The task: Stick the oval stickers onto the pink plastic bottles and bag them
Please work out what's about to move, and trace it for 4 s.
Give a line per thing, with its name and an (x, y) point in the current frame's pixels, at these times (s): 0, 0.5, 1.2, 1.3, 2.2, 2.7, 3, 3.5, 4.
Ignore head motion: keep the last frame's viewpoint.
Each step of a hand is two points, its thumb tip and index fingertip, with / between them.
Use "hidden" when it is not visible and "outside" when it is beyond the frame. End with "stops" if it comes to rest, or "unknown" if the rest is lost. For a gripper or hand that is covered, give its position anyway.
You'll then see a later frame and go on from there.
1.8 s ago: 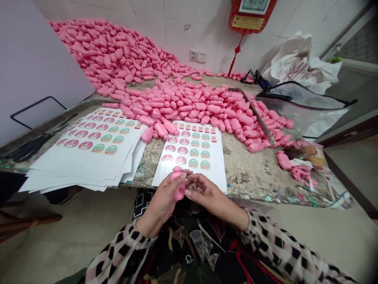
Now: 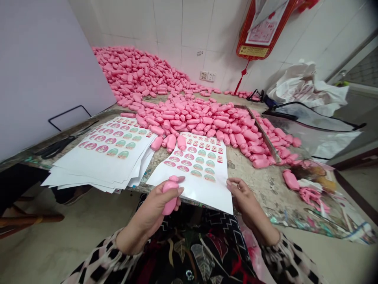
pink plastic bottle: (169, 196) (168, 206) (57, 204) (0, 233) (36, 181) (59, 166) (82, 175) (124, 192) (197, 186)
partly used sticker sheet: (194, 170) (204, 170) (138, 160) (100, 168) (104, 153) (107, 147) stops
left hand: (182, 187)/(183, 179) (176, 195)/(182, 188) (83, 198)/(92, 174) (42, 221)/(50, 195) (67, 167)/(73, 164) (79, 157)/(82, 157) unknown
right hand: (228, 182)/(228, 180) (227, 164)/(221, 158) (176, 149)/(170, 132) (147, 163)/(136, 148) (169, 211)/(168, 210) (191, 188)/(190, 190) (186, 149)/(187, 147) (184, 145)/(189, 139) (233, 173)/(230, 173)

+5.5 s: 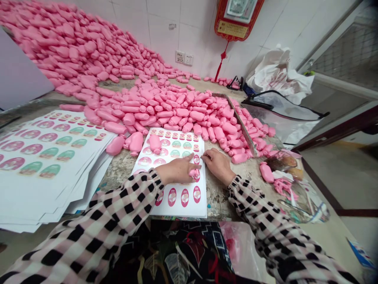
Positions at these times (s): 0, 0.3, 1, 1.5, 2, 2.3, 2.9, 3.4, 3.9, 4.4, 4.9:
pink plastic bottle: (194, 173) (194, 173) (194, 174) (194, 174) (194, 174) (194, 175) (162, 182) (163, 188) (163, 189) (164, 192) (163, 195)
pink oval sticker: (197, 159) (197, 159) (197, 159) (197, 159) (197, 160) (196, 159) (175, 181) (166, 187) (166, 188) (167, 190) (166, 195)
left hand: (194, 181)/(201, 168) (195, 182)/(201, 168) (194, 181)/(201, 168) (194, 183)/(201, 169) (191, 184)/(201, 170) (192, 184)/(202, 170) (156, 160)/(174, 166) (154, 167)/(175, 170) (156, 167)/(176, 170) (160, 169)/(178, 172) (161, 172)/(178, 175)
right hand: (204, 156)/(204, 157) (204, 157)/(204, 159) (203, 158)/(203, 161) (202, 155)/(203, 158) (198, 158)/(203, 160) (199, 155)/(204, 158) (177, 180)/(185, 181) (168, 187)/(175, 189) (167, 189)/(176, 189) (168, 191)/(178, 190) (165, 196)/(178, 195)

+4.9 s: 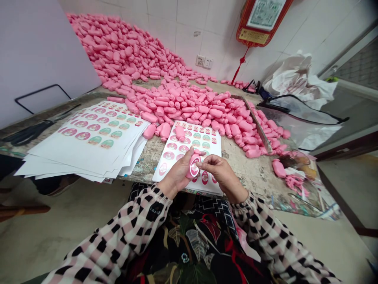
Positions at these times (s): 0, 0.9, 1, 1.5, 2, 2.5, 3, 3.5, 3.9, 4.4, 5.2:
pink plastic bottle: (193, 166) (196, 167) (194, 165) (197, 168) (235, 188) hidden hidden hidden hidden hidden hidden
pink plastic bottle: (180, 133) (180, 133) (180, 133) (180, 133) (180, 133) (180, 133) (179, 133) (186, 166) (196, 194) (211, 171) (212, 173)
pink oval sticker: (195, 166) (196, 169) (195, 167) (197, 170) (236, 192) hidden hidden hidden hidden hidden hidden
pink oval sticker: hidden hidden hidden hidden (218, 175) (218, 175) (218, 175) (218, 175) (218, 175) (218, 175) (217, 158)
left hand: (194, 148)/(205, 153) (195, 148)/(205, 147) (196, 149)/(204, 145) (196, 149)/(206, 154) (229, 202)/(235, 181) (223, 198)/(227, 188) (203, 181)/(206, 173) (177, 159)/(177, 151) (209, 198)/(211, 195) (215, 175)/(217, 166) (214, 180)/(220, 170)
right hand: (198, 163)/(205, 167) (200, 159)/(202, 157) (195, 161)/(197, 159) (200, 163)/(200, 162) (242, 187)/(239, 180) (244, 212)/(242, 209) (185, 136)/(189, 133) (193, 168)/(189, 161) (217, 175)/(211, 167) (223, 159)/(222, 160) (220, 159)/(221, 162)

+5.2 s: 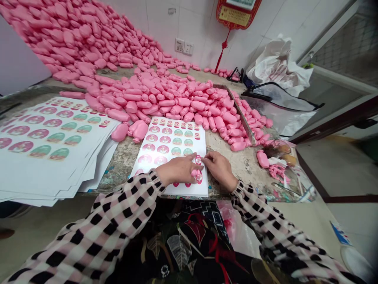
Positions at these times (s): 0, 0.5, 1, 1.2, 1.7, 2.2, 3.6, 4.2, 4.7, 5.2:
pink plastic bottle: (196, 174) (197, 174) (172, 167) (172, 168) (172, 170) (172, 172) (188, 216) (207, 214) (252, 231) (230, 221)
pink oval sticker: (198, 159) (196, 159) (176, 169) (168, 174) (165, 175) (164, 178) (192, 236) (217, 244) (261, 252) (231, 237)
left hand: (197, 183)/(204, 169) (197, 182)/(204, 170) (167, 146)/(179, 153) (165, 148)/(180, 155) (165, 149)/(179, 156) (165, 151)/(182, 156) (193, 234)/(194, 195) (196, 249)/(204, 215) (201, 241)/(208, 220) (188, 236)/(196, 218)
right hand: (203, 158)/(205, 160) (202, 155)/(206, 158) (188, 164)/(193, 167) (180, 167)/(185, 170) (177, 167)/(182, 170) (177, 166)/(180, 166) (192, 218)/(191, 207) (212, 213)/(211, 194) (255, 227)/(253, 211) (232, 217)/(232, 202)

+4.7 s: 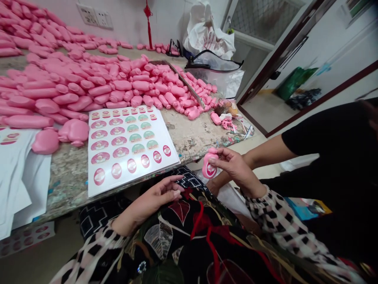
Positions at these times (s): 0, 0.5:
pink plastic bottle: (210, 164) (196, 167)
pink oval sticker: (211, 168) (196, 171)
left hand: (180, 192)/(183, 178) (168, 196)/(174, 182)
right hand: (211, 161)/(210, 153) (196, 163)/(195, 155)

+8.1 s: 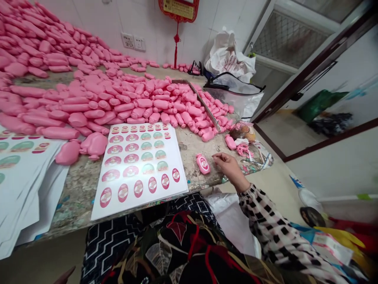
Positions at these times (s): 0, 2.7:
right hand: (214, 157)/(212, 158) (199, 140)/(199, 138)

